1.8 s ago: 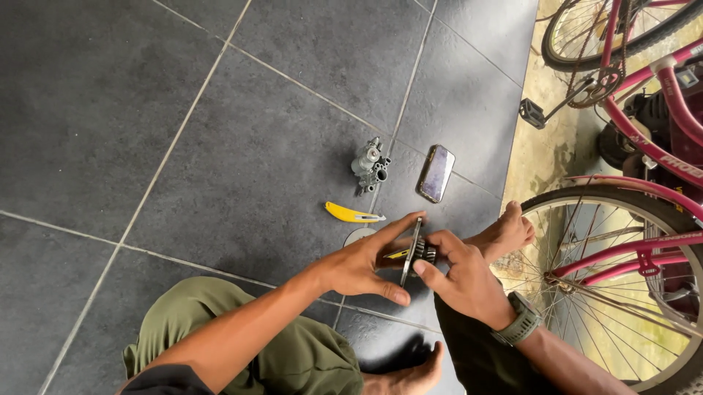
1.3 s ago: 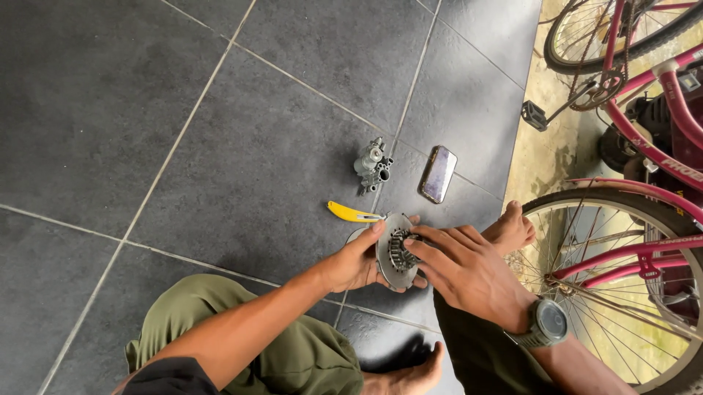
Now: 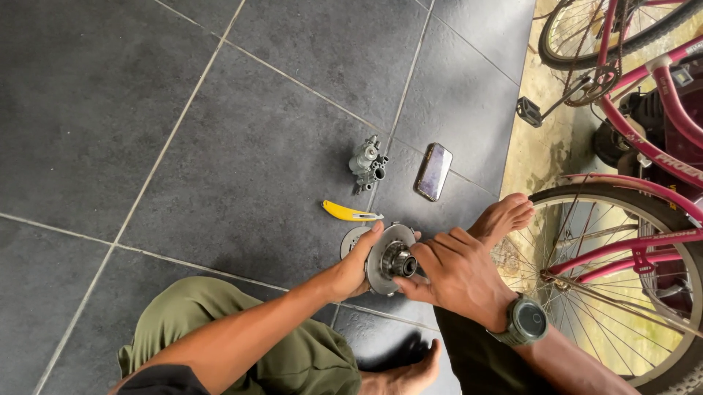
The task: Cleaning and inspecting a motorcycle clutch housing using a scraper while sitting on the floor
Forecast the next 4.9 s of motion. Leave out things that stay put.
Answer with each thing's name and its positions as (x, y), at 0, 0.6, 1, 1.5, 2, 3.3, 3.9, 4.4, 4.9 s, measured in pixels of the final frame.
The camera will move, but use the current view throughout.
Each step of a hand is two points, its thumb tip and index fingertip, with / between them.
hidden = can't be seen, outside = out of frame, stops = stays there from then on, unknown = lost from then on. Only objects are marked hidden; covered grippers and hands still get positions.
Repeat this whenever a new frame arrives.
right hand: (395, 276)/(418, 252) (394, 282)/(415, 240) (395, 282)/(411, 243) (401, 290)/(399, 246) (400, 287)/(401, 258) (397, 294)/(409, 247) (398, 285)/(414, 255) (400, 282)/(391, 250) (396, 280)/(404, 253)

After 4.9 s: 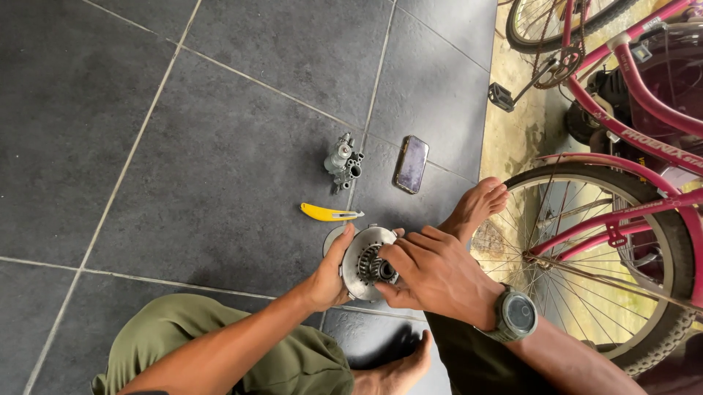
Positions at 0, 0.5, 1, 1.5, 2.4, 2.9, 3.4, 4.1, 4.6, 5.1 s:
left hand: (347, 218)/(396, 239) (344, 218)/(395, 234) (344, 222)/(393, 238) (346, 222)/(396, 239) (338, 229)/(386, 253) (335, 228)/(386, 264) (338, 224)/(390, 242) (332, 234)/(378, 252) (336, 236)/(378, 265) (339, 226)/(389, 252)
right hand: (378, 277)/(384, 248) (374, 287)/(380, 242) (377, 281)/(380, 257) (380, 284)/(389, 257) (371, 287)/(378, 250) (378, 283)/(379, 265) (374, 282)/(383, 254) (377, 280)/(373, 262) (372, 281)/(381, 264) (371, 286)/(384, 260)

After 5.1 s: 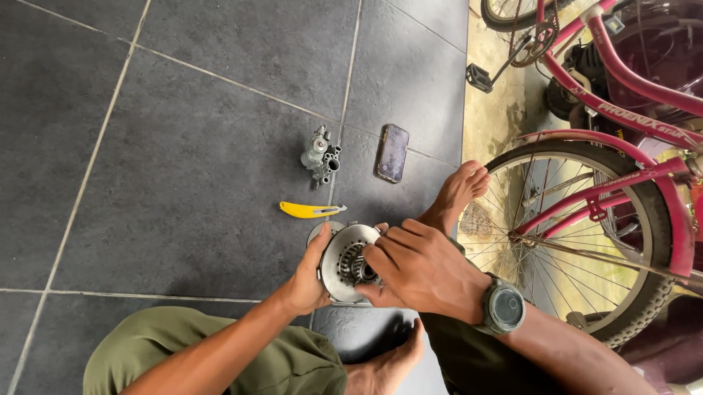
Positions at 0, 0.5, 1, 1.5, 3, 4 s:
round metal clutch housing with gear: (351, 262) (349, 262) (346, 264) (341, 250) (321, 232) (318, 234)
left hand: (322, 215)/(378, 239) (320, 221)/(370, 242) (318, 214)/(371, 240) (305, 213)/(361, 216) (269, 193)/(349, 188) (266, 196)/(346, 189)
right hand: (358, 280)/(371, 250) (353, 284)/(362, 240) (360, 281)/(357, 248) (357, 280)/(361, 230) (369, 192)/(390, 174) (369, 193)/(392, 174)

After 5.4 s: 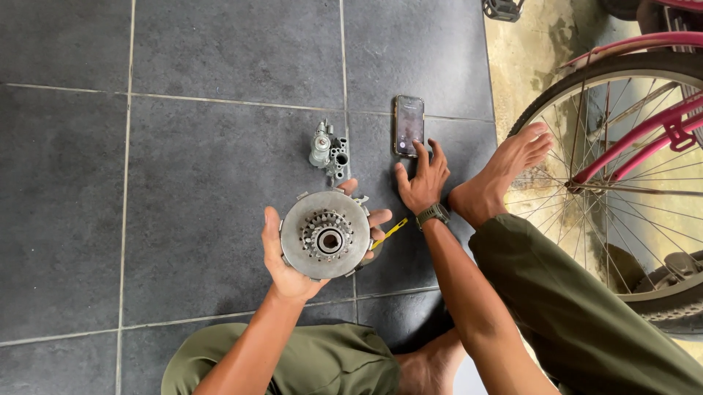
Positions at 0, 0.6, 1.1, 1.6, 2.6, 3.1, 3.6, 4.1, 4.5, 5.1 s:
round metal clutch housing with gear: (325, 235) (332, 237) (328, 235) (328, 234) (329, 240) (322, 235) (320, 242) (326, 249) (363, 289) outside
smartphone in clear case: (409, 126) (409, 126) (409, 126) (409, 126) (410, 131) (415, 139) hidden hidden hidden hidden
left hand: (261, 210)/(350, 182) (276, 213)/(351, 184) (267, 211)/(351, 183) (267, 211)/(352, 181) (269, 213)/(351, 184) (258, 214)/(342, 183) (263, 216)/(342, 189) (266, 223)/(351, 194) (289, 255)/(392, 225) outside/(479, 355)
right hand: (396, 165)/(414, 141) (392, 166)/(403, 143) (396, 163)/(425, 138) (388, 165)/(404, 136) (388, 147)/(425, 142) (398, 155)/(431, 149) (481, 204)/(534, 143) (445, 173)/(511, 133) (439, 211)/(474, 148) (468, 178)/(481, 161)

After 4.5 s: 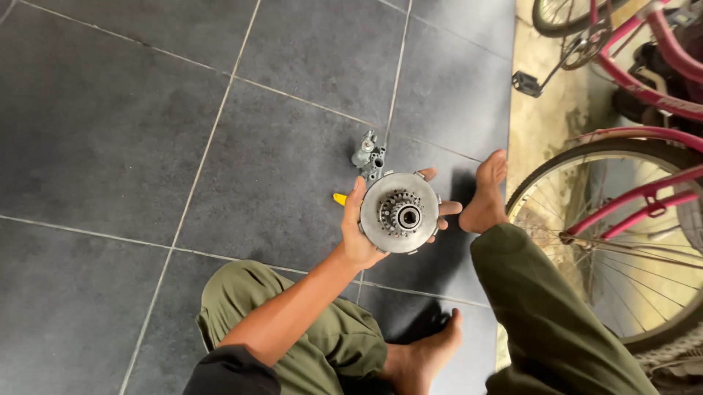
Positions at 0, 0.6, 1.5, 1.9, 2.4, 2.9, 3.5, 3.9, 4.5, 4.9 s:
round metal clutch housing with gear: (400, 213) (452, 320) (477, 297) (476, 298) (490, 316) (496, 362) (478, 385) outside outside (437, 259)
smartphone in clear case: hidden hidden hidden outside hidden hidden outside outside (551, 302) (460, 201)
left hand: (353, 174)/(429, 171) (393, 286)/(480, 262) (430, 273)/(486, 246) (433, 274)/(483, 247) (461, 297)/(503, 269) (460, 345)/(510, 304) (444, 378)/(490, 324) outside outside/(501, 381) (391, 231)/(452, 214)
right hand: (469, 202)/(506, 152) (499, 182)/(512, 167) (473, 184)/(495, 151) (464, 184)/(487, 152) unknown

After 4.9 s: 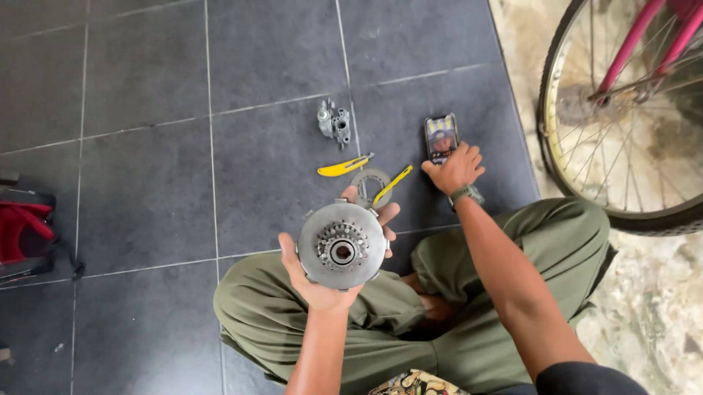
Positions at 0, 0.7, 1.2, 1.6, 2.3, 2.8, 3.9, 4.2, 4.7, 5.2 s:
round metal clutch housing with gear: (342, 245) (330, 209) (329, 212) (346, 208) (362, 210) (364, 211) (349, 210) stops
smartphone in clear case: (442, 139) (432, 118) stops
left hand: (282, 237)/(353, 193) (283, 195)/(341, 165) (281, 199)/(336, 168) (299, 195)/(354, 169) (321, 199)/(363, 177) (322, 197)/(370, 177) (303, 196)/(356, 173) stops
right hand: (427, 166)/(459, 149) (433, 147)/(453, 123) (461, 128)/(468, 119) (393, 209)/(396, 176) (363, 217)/(369, 190) (408, 177)/(413, 166) (425, 142)/(444, 113) (429, 151)/(448, 125) (428, 151)/(443, 127) (435, 143)/(451, 121)

